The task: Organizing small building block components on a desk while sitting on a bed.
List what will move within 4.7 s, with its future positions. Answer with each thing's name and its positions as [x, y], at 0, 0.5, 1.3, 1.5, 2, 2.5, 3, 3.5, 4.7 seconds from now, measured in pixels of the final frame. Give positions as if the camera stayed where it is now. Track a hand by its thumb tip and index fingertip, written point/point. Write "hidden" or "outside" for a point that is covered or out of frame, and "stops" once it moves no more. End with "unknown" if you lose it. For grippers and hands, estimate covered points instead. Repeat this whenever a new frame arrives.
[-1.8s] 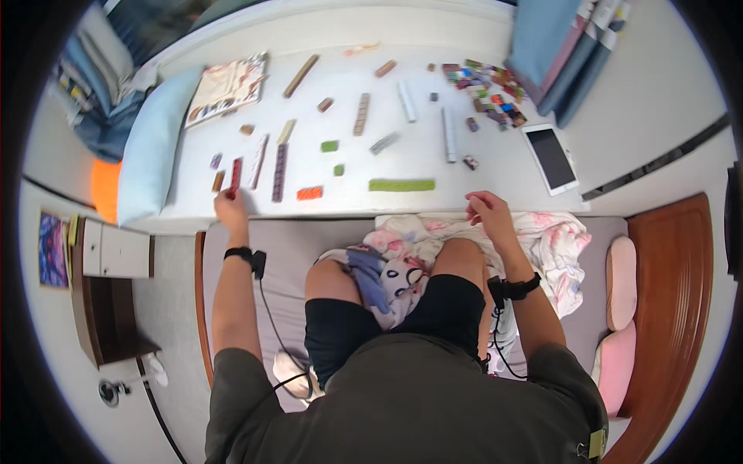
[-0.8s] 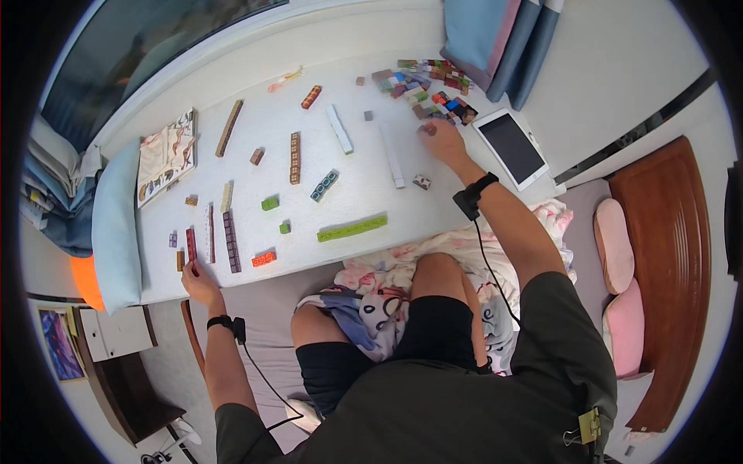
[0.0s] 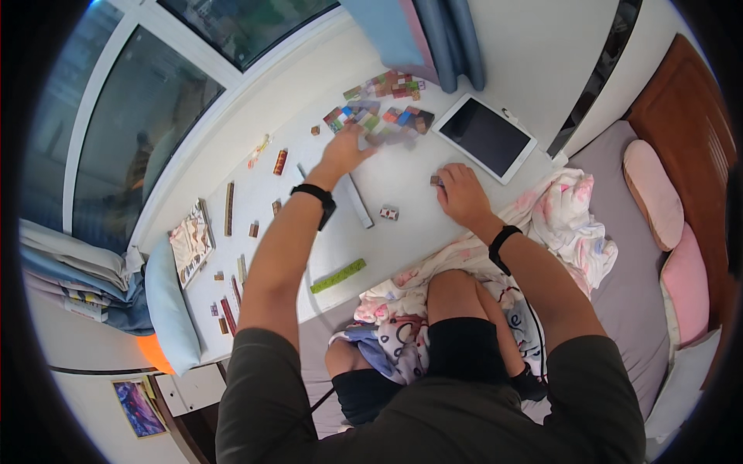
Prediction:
purple patterned cube: hidden hidden hidden hidden hidden [406, 224] [345, 311] hidden [315, 352]
small brown lattice cube: [437, 180] [443, 180] [438, 179] [439, 180] [437, 218] [423, 224] [408, 231] stops
short tan block strip: hidden hidden [393, 135] [379, 195] [410, 226] [392, 234] [337, 308] [319, 332] [304, 342]
left hand: [372, 149]/[360, 129] [390, 127]/[388, 119] [401, 139]/[402, 134] [375, 196]/[382, 187] [414, 228]/[410, 222] [399, 241]/[398, 226] [340, 314]/[336, 292] [327, 337]/[315, 324] [276, 344]/[289, 334]
right hand: [442, 187]/[441, 175] [447, 192]/[447, 179] [442, 191]/[441, 179] [445, 189]/[443, 176] [441, 218]/[436, 214] [407, 226]/[404, 217] [354, 307]/[340, 295] [328, 324]/[329, 327] [311, 351]/[306, 339]

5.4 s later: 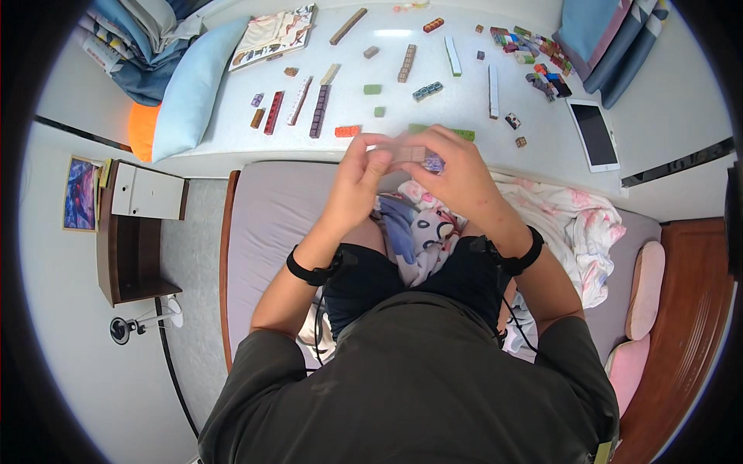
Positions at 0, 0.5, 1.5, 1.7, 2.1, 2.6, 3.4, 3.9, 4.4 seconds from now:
purple patterned cube: [434, 164] [458, 157] [422, 169] [417, 180] [485, 168] [542, 160] [555, 151] [544, 147] [540, 144]
short tan block strip: [407, 154] [425, 146] [397, 172] [392, 184] hidden hidden [358, 62] [351, 67] [362, 61]
left hand: [386, 151]/[392, 142] [374, 146]/[392, 138] [400, 180]/[397, 156] [399, 193]/[399, 174] [360, 173]/[363, 167] [275, 163]/[281, 165] [360, 70]/[354, 64] [363, 52]/[348, 39] [316, 168]/[314, 156]
right hand: [413, 165]/[409, 143] [417, 159]/[414, 139] [411, 182]/[406, 162] [411, 188]/[406, 172] [447, 162]/[444, 167] [532, 155]/[534, 153] [548, 144]/[557, 140] [537, 140]/[549, 138] [536, 144]/[544, 136]

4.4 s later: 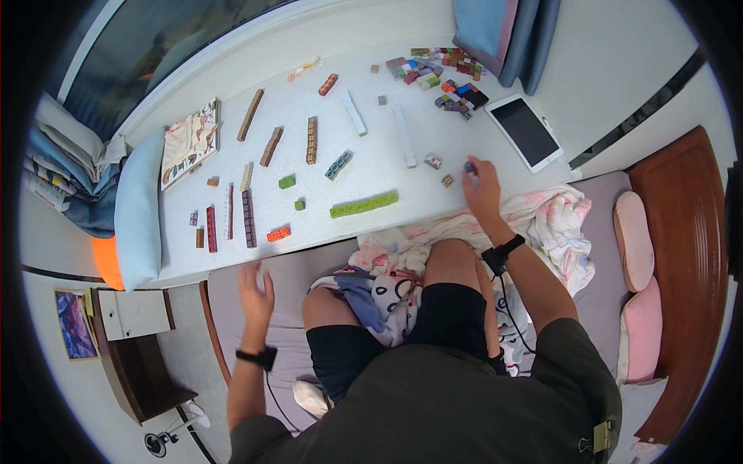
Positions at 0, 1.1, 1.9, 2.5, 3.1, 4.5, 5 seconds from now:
purple patterned cube: [470, 167] [377, 175] stops
small brown lattice cube: [447, 180] [463, 176] [327, 165] [324, 160] hidden hidden hidden
long brown lattice block strip: [311, 139] [311, 139] [311, 139] [311, 139] [322, 134] [276, 146] [307, 293]
left hand: [265, 273]/[258, 263] [299, 327]/[266, 321] [250, 325]/[232, 325] [250, 326]/[233, 324] [250, 326]/[232, 325] [246, 329]/[235, 328] [311, 296]/[276, 261]
right hand: [464, 171]/[470, 160] [450, 181]/[456, 167] [329, 171]/[327, 158] [327, 163]/[328, 160] [325, 154]/[345, 150] [294, 155]/[291, 139] [333, 291]/[318, 278]

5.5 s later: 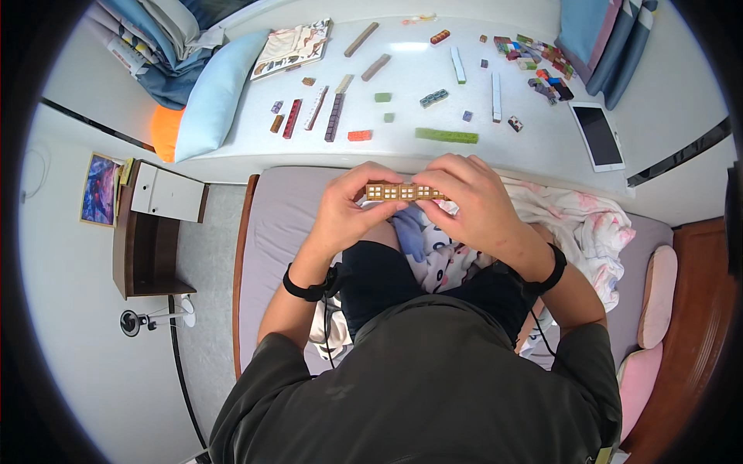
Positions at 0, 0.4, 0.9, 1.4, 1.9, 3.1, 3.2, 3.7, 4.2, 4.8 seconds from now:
long brown lattice block strip: [407, 193] [396, 195] [383, 192] [385, 212] [388, 205] [390, 205] [393, 205] [397, 197] [392, 202] [388, 188]
left hand: [398, 208]/[398, 181] [391, 211]/[388, 182] [378, 201]/[369, 171] [382, 219]/[386, 195] [382, 208]/[384, 177] [388, 198]/[380, 177] [389, 199]/[382, 175] [380, 208]/[385, 177] [379, 206]/[388, 186] [374, 187]/[372, 174]
right hand: [428, 201]/[422, 183] [415, 203]/[408, 184] [408, 202]/[400, 184] [407, 218]/[396, 208] [407, 216]/[399, 203] [407, 216]/[402, 203] [407, 214]/[402, 201] [416, 198]/[407, 187] [412, 206]/[403, 195] [404, 199]/[400, 183]

